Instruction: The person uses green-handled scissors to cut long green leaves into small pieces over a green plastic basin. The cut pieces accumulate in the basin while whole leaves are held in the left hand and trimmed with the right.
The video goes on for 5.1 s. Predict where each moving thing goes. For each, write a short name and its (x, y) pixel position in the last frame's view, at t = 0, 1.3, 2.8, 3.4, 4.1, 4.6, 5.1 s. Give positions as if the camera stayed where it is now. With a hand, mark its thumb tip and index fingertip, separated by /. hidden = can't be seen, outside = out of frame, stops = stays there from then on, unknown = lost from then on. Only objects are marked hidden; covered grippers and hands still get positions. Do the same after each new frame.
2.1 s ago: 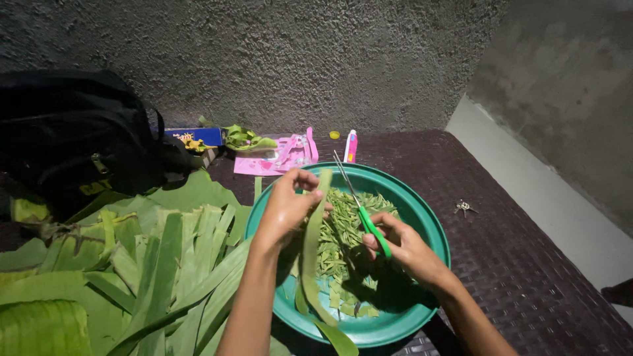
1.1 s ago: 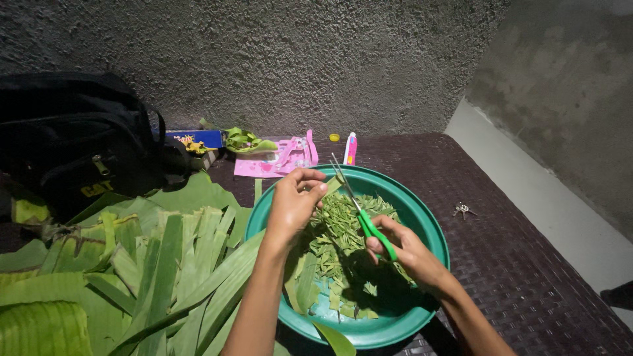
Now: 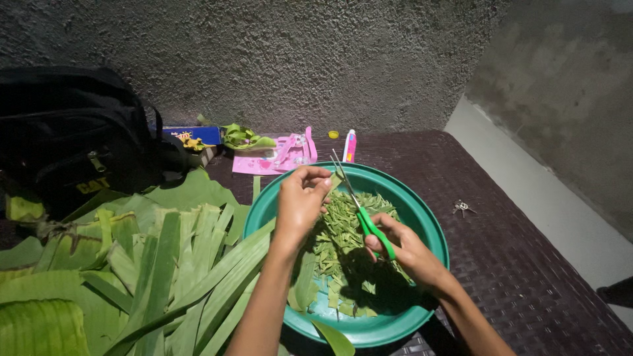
long green leaf strip: (333, 183) (308, 252) (315, 245) stops
left hand: (328, 181)/(328, 175) (335, 180)/(333, 177) (337, 181)/(339, 191) stops

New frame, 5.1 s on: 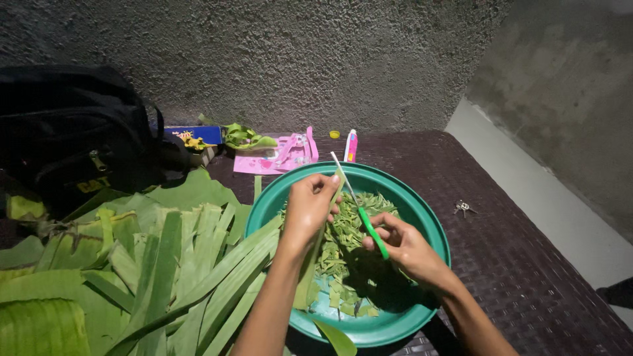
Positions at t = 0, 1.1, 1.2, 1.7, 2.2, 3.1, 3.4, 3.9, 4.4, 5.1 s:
long green leaf strip: (318, 240) (321, 234) (321, 234) (322, 234) (325, 232) (326, 233) (325, 233) (324, 233) (322, 234) (327, 227)

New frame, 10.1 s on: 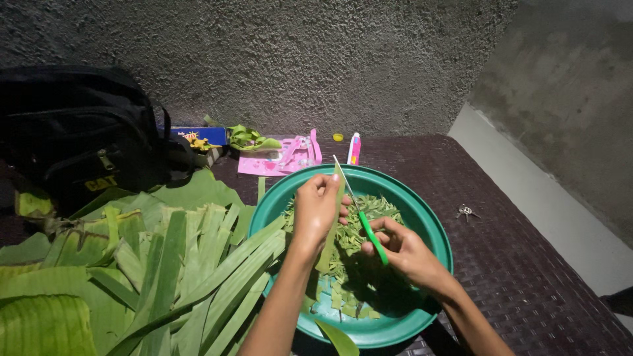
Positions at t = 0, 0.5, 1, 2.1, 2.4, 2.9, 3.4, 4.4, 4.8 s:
long green leaf strip: (333, 220) (331, 221) (338, 207) (335, 210) (336, 207) (334, 208) (337, 204) (341, 198) (340, 199)

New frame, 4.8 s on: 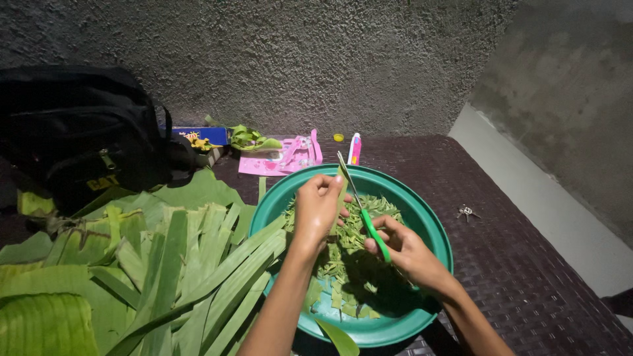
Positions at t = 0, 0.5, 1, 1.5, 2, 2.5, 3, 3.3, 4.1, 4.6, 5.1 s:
long green leaf strip: (340, 199) (338, 201) (336, 202) (343, 192) (343, 193) (341, 195) (339, 198) (348, 186) (345, 183) stops

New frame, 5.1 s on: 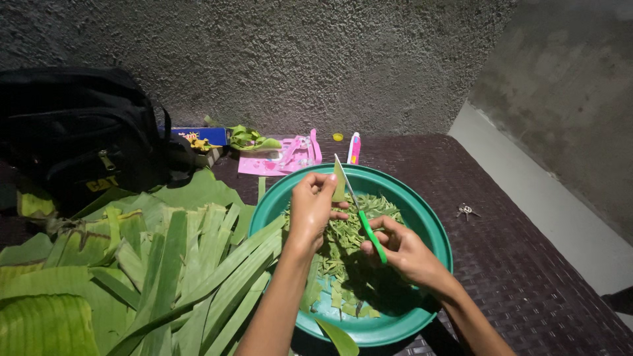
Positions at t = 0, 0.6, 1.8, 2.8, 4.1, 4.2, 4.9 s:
long green leaf strip: (339, 185) (347, 178) (341, 178) (336, 177) stops

